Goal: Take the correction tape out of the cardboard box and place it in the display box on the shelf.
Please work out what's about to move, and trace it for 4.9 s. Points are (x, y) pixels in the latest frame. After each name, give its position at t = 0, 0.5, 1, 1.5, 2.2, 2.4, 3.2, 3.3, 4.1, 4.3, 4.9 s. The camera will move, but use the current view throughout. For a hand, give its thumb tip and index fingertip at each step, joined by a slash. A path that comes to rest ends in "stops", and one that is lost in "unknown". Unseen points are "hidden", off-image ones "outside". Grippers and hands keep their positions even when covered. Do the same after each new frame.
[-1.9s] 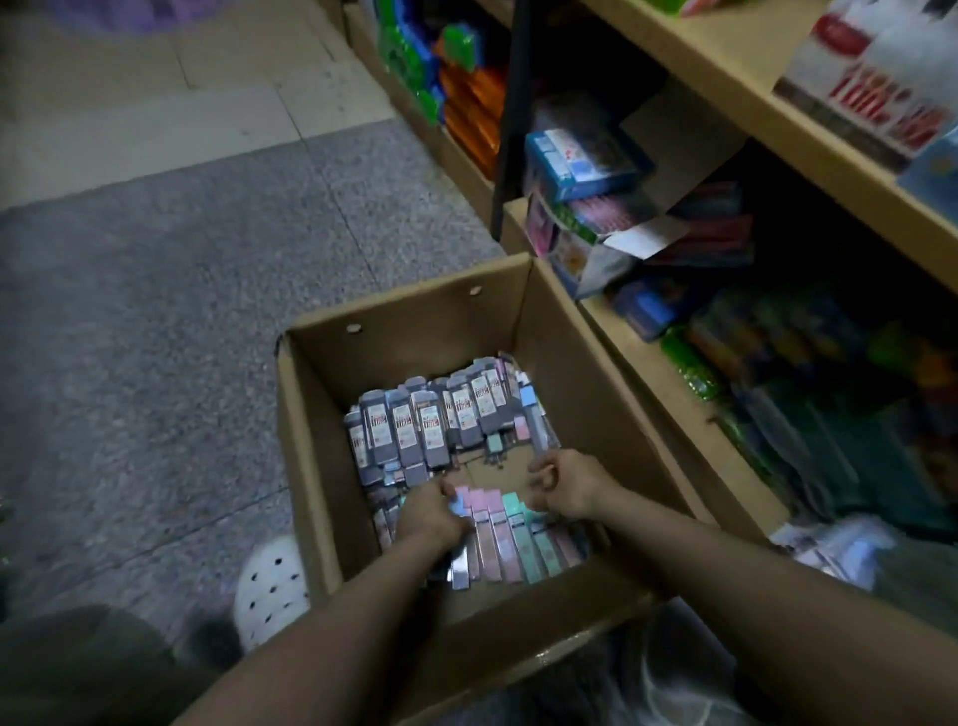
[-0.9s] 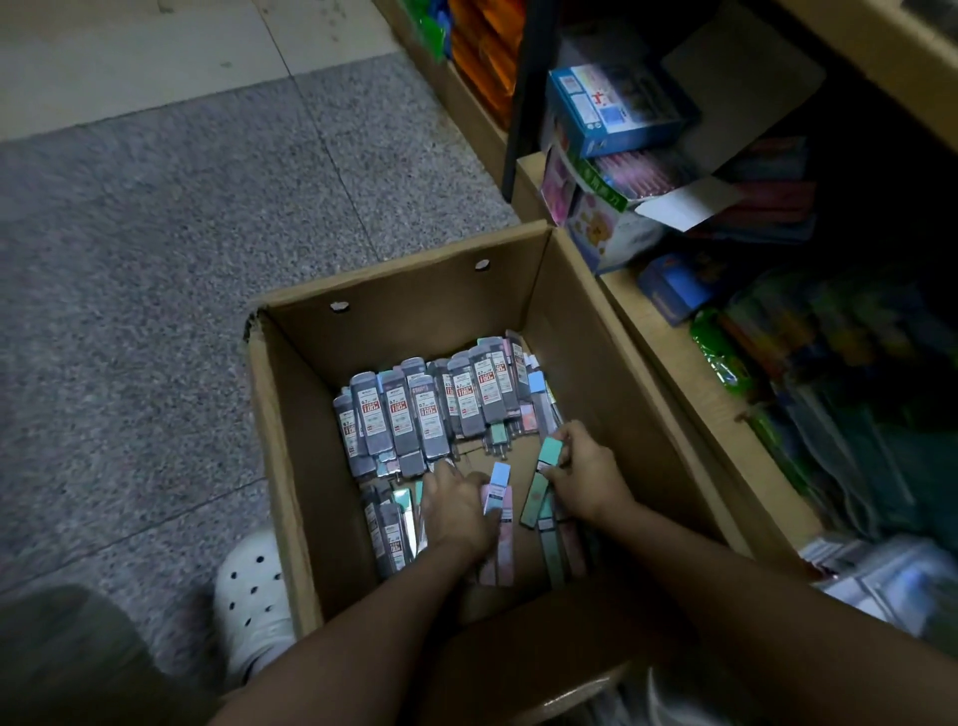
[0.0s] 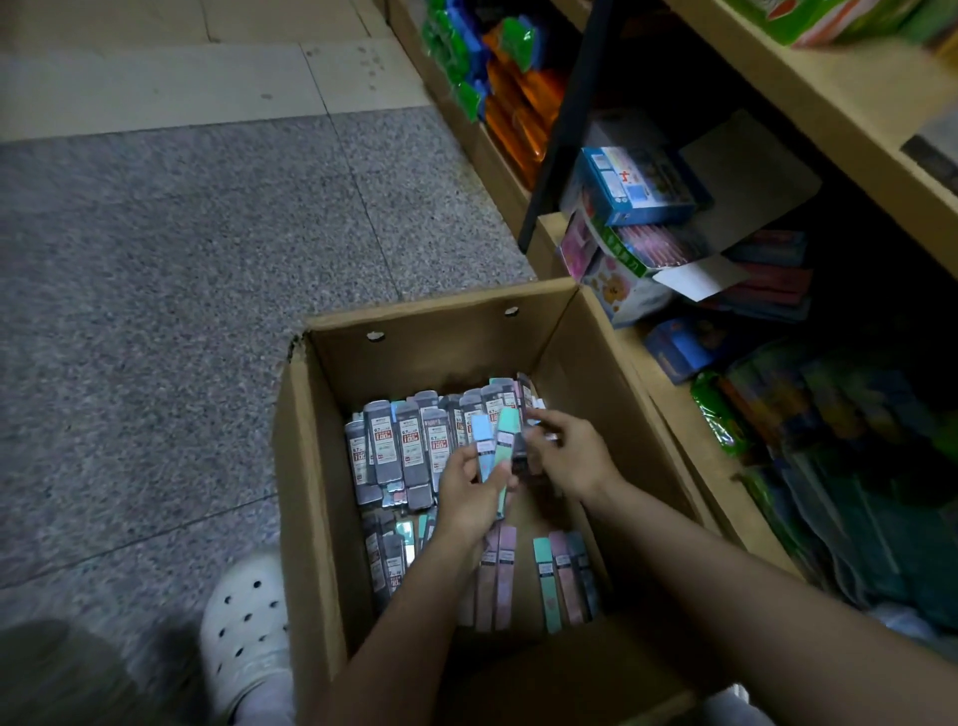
blue slim refill case: (484, 446) (458, 453) (462, 460) (451, 431) (512, 368) (621, 311) outside outside outside outside outside
green slim refill case: (504, 457) (478, 454) (484, 462) (470, 435) (534, 389) (637, 349) outside outside outside outside outside
gray labeled refill case: hidden (498, 420) (498, 420) (496, 422) (582, 397) (732, 376) outside outside outside outside outside
left hand: (504, 463)/(495, 452) (482, 462)/(465, 461) (489, 470)/(471, 467) (474, 444)/(463, 444) (534, 393)/(519, 371) (631, 345)/(625, 324) outside outside outside outside outside
right hand: (525, 431)/(525, 411) (536, 471)/(555, 447) (534, 457)/(548, 435) (514, 426)/(524, 422) (560, 435)/(570, 400) (695, 392)/(759, 273) unknown

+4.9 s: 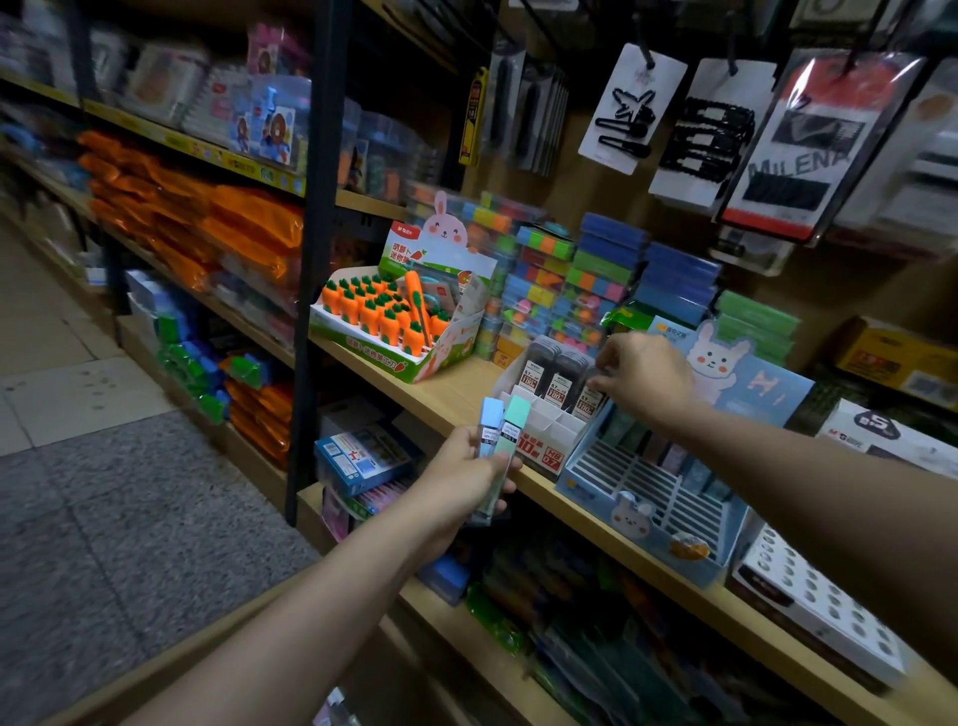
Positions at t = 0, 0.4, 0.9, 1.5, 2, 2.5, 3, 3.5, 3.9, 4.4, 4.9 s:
blue slim refill case: (489, 431) (526, 435) (574, 513) (542, 484) (549, 488) (571, 493) (639, 460) (761, 455) (748, 466) (746, 468) (774, 487)
green slim refill case: (501, 457) (534, 463) (704, 412) (644, 405) (643, 416) stops
left hand: (504, 450)/(505, 430) (540, 458)/(543, 440) (569, 480)/(590, 487) (538, 454)/(558, 458) (551, 469)/(561, 455) (569, 480)/(576, 461) (599, 475)/(594, 450) (640, 567)/(659, 505) (631, 570)/(657, 506) (625, 573)/(656, 503) (569, 610)/(576, 566)
right hand: (587, 374)/(602, 363) (576, 386)/(572, 371) (704, 386)/(729, 364) (647, 381)/(662, 358) (649, 399)/(657, 381) (641, 404)/(663, 367) (645, 425)/(651, 396) (761, 434)/(774, 415) (751, 447)/(758, 429) (738, 458)/(749, 418) (595, 521)/(584, 499)

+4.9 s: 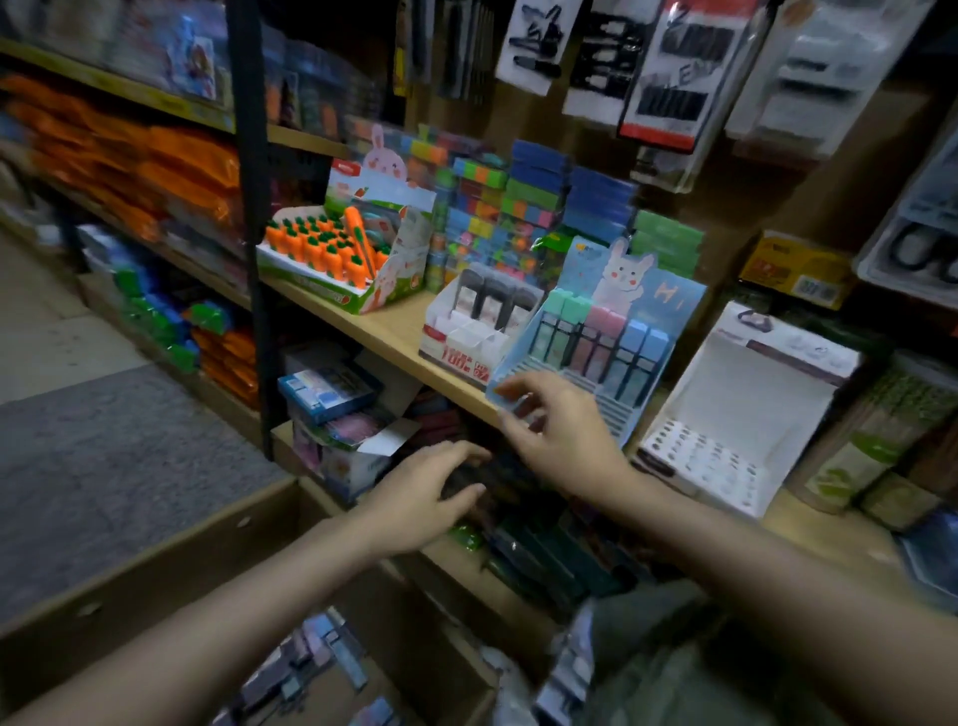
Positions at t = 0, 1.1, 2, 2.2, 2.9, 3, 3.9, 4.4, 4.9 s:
blue slim refill case: (343, 656) (343, 656) (328, 678) (328, 669) (426, 453) (453, 436) (642, 358) (635, 368) (628, 374)
gray labeled refill case: hidden outside (279, 718) (266, 711) (363, 433) (393, 425) (494, 387) (496, 391) (499, 374)
left hand: (483, 486)/(493, 453) outside (275, 722)/(260, 716) (256, 704)/(256, 696) (369, 414)/(375, 377) (402, 414)/(407, 361) (504, 383)/(494, 332) (505, 385)/(493, 324) (504, 369)/(512, 354)
right hand: (501, 410)/(494, 393) (328, 692)/(334, 635) (320, 682)/(338, 625) (318, 677)/(330, 602) (416, 464)/(435, 395) (445, 443)/(468, 376) (643, 340)/(658, 318) (621, 353)/(635, 335) (544, 329)/(545, 310)

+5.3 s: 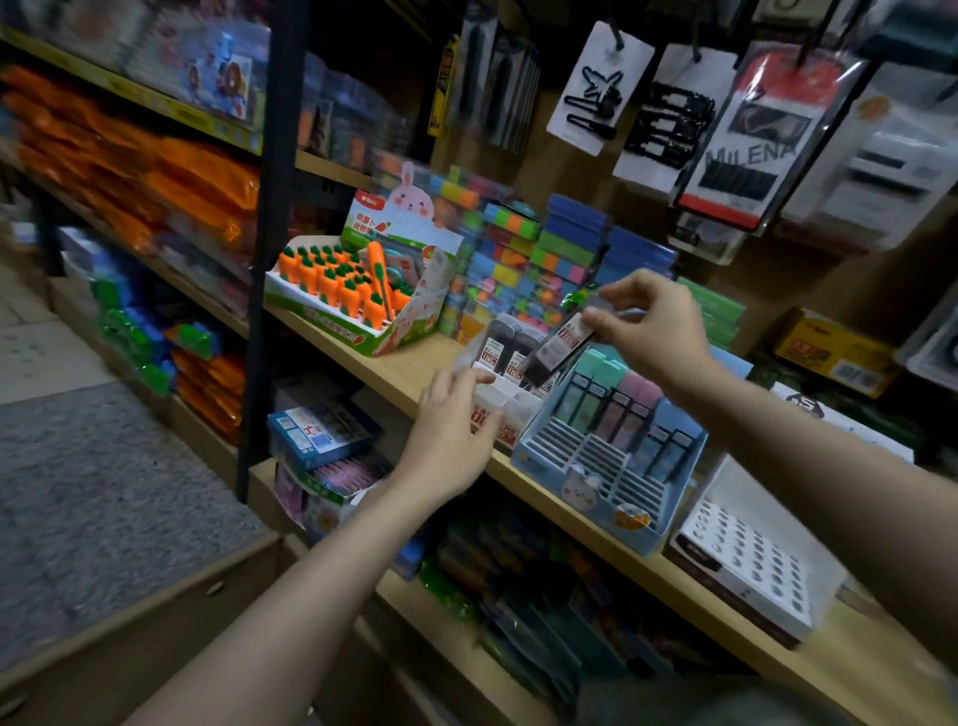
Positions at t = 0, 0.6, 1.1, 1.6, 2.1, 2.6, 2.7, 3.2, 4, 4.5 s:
gray labeled refill case: (558, 347) (550, 369) stops
gray labeled refill case: outside outside outside outside outside outside outside outside (239, 624) (489, 504)
pink slim refill case: (279, 703) (279, 703) (279, 703) (279, 703) (279, 703) (279, 703) (279, 703) (278, 717) (305, 609) (551, 493)
left hand: (504, 406)/(496, 376) (503, 426)/(507, 382) (492, 443)/(508, 399) (196, 723)/(208, 723) outside outside outside outside (253, 604)/(268, 600) (495, 480)/(507, 477)
right hand: (581, 311)/(596, 299) (552, 347)/(562, 335) (576, 362)/(568, 344) (342, 692)/(322, 695) outside outside/(256, 712) outside/(257, 713) outside (304, 660)/(301, 547) (569, 507)/(597, 450)

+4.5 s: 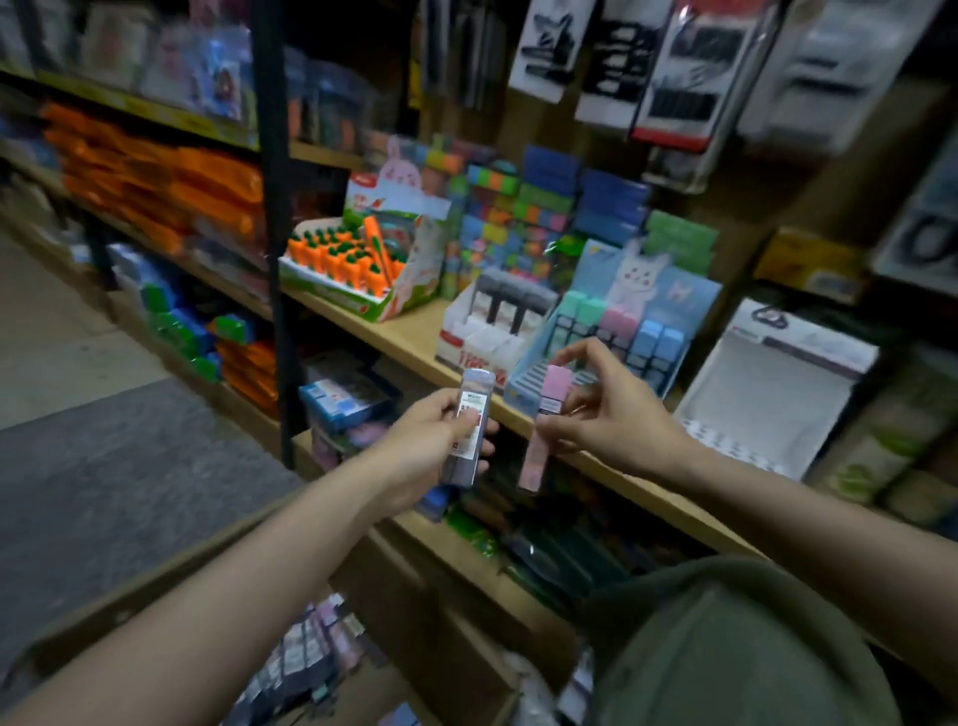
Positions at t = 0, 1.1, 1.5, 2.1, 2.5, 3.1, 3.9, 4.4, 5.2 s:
gray labeled refill case: (467, 427) (504, 377) (502, 383) (499, 386) (502, 367) (528, 302) (526, 318) stops
pink slim refill case: (545, 428) (604, 340) (601, 339) (602, 348) hidden hidden hidden hidden hidden
left hand: (475, 410)/(487, 407) (514, 375)/(513, 339) (512, 381)/(510, 345) (507, 385)/(506, 353) (507, 360)/(516, 353) (504, 380)/(500, 328) (492, 385)/(498, 327) (476, 396)/(486, 357) outside
right hand: (535, 423)/(554, 371) (594, 326)/(608, 300) (587, 331)/(605, 302) (596, 339)/(614, 315) (514, 328)/(520, 301) (537, 272)/(544, 257) (532, 300)/(531, 291) (533, 312)/(527, 299) (358, 710)/(353, 701)

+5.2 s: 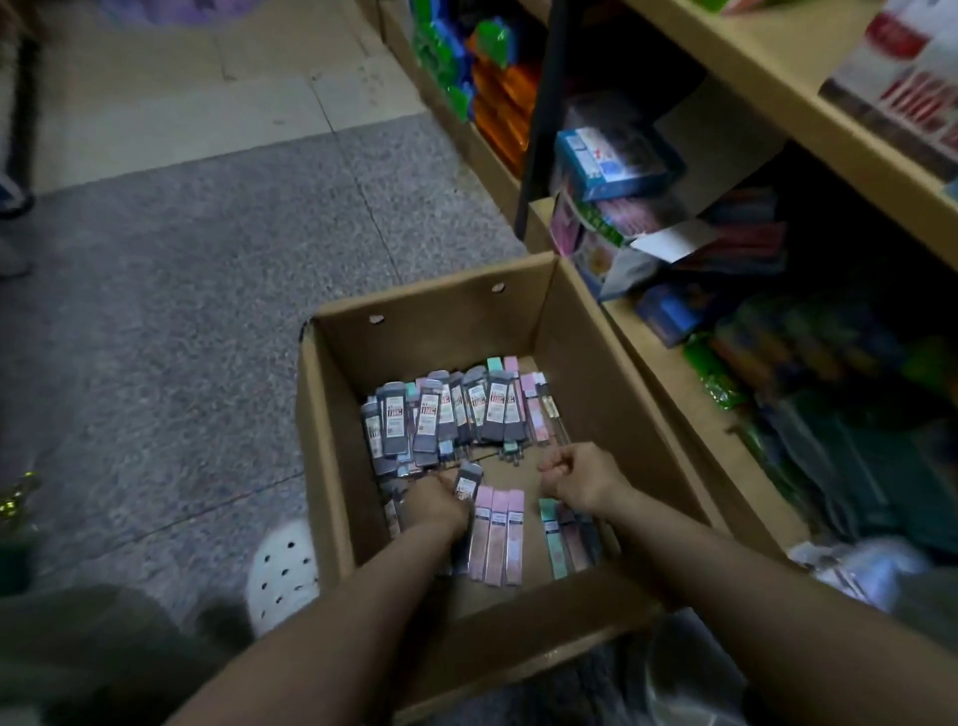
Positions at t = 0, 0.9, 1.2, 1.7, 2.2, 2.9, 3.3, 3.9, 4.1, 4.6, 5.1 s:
gray labeled refill case: (465, 488) (470, 490) (477, 492) (484, 488) (496, 385) outside outside outside outside outside outside
pink slim refill case: (515, 536) (515, 536) (533, 529) (530, 500) (547, 421) outside outside outside outside outside outside
pink slim refill case: (479, 533) (479, 533) (479, 533) (487, 531) (504, 433) outside outside outside outside outside outside
left hand: (472, 493)/(461, 496) (470, 492)/(460, 490) (499, 502)/(479, 487) (500, 509)/(491, 485) (515, 405)/(507, 407) outside outside outside outside outside outside
right hand: (543, 483)/(541, 475) (520, 500)/(517, 483) (525, 523)/(525, 472) (522, 506)/(533, 465) (541, 413)/(546, 379) outside unknown

